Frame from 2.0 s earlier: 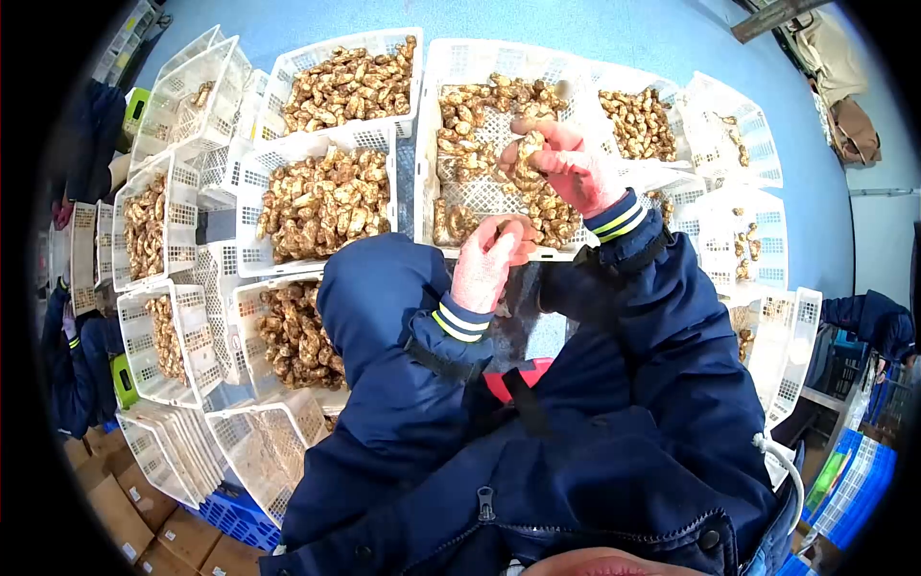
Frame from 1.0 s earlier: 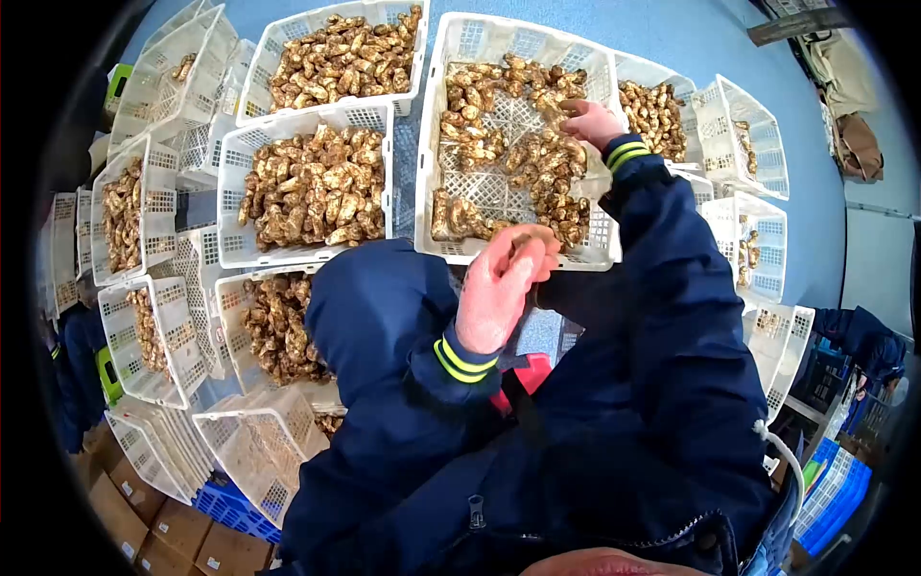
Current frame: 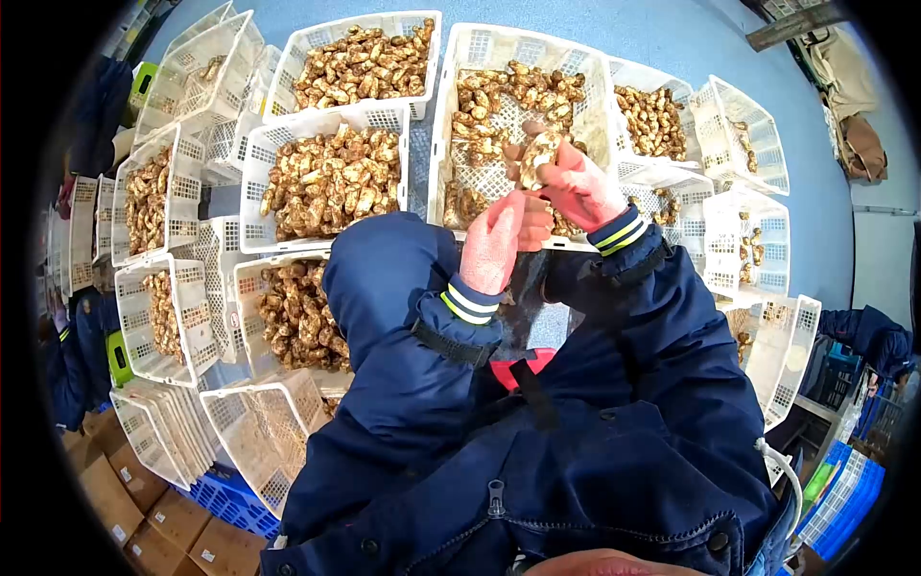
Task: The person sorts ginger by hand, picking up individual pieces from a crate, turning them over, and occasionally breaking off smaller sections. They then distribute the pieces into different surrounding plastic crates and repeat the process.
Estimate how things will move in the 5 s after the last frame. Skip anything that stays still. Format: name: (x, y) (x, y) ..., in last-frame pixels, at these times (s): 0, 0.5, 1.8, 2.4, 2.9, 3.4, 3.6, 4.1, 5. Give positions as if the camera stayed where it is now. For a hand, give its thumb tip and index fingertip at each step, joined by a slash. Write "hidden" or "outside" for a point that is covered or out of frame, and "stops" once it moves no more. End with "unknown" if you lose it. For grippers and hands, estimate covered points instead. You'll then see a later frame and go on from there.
short pale ginger piece: hidden hidden (536, 174) (562, 154) hidden hidden hidden hidden hidden
long mottled ginger piece: hidden hidden hidden hidden hidden (548, 121) (552, 138) (512, 162) (361, 159)
left hand: (515, 193)/(539, 199) (529, 201)/(545, 202) (518, 197)/(533, 189) (503, 191)/(508, 179) (508, 181)/(523, 175) (522, 193)/(535, 187) (526, 202)/(538, 196) (497, 192)/(485, 168) (469, 184)/(475, 169)
right hand: (558, 167)/(525, 128) (531, 137)/(521, 131) (563, 167)/(543, 125) (573, 146)/(556, 132) (549, 146)/(549, 136) (571, 118)/(558, 106) (582, 146)/(555, 118) (542, 182)/(534, 123) (466, 132)/(457, 117)

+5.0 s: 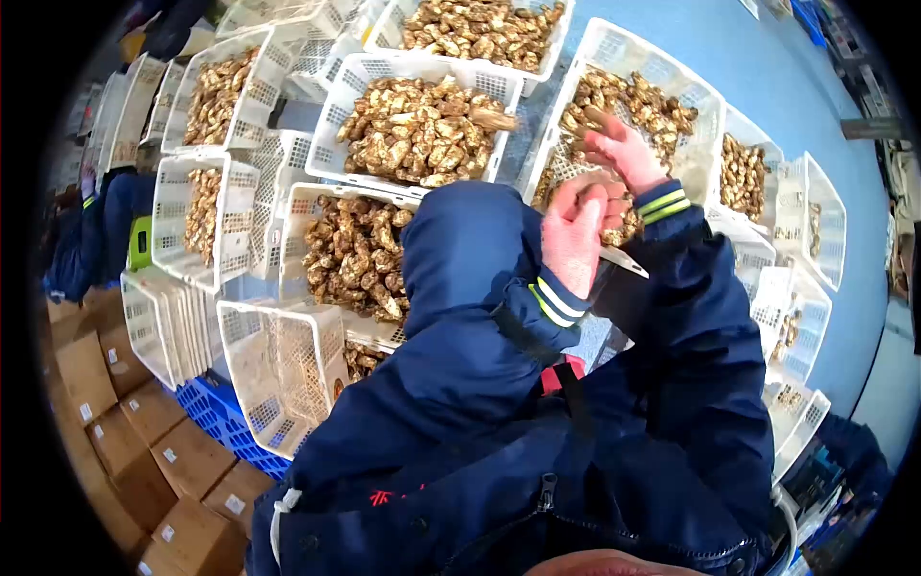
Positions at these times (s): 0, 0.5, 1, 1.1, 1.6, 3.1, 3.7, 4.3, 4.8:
stubby brown ginger piece: hidden hidden hidden hidden hidden (670, 200) (633, 125) hidden hidden
small tan ginger piece: hidden hidden hidden hidden hidden hidden hidden (591, 126) (759, 203)
left hand: (597, 186)/(604, 172) (534, 164)/(552, 142) (583, 170)/(595, 161) (586, 173)/(596, 161) (546, 171)/(559, 145) (646, 219)/(650, 225) (633, 210)/(645, 215) (626, 193)/(642, 206) (644, 221)/(656, 228)
right hand: (595, 130)/(586, 112) (620, 156)/(631, 146) (640, 162)/(635, 141) (656, 161)/(648, 145) (589, 158)/(584, 143) (682, 206)/(667, 163) (661, 112)/(646, 108) (588, 128)/(592, 117) (759, 188)/(759, 188)

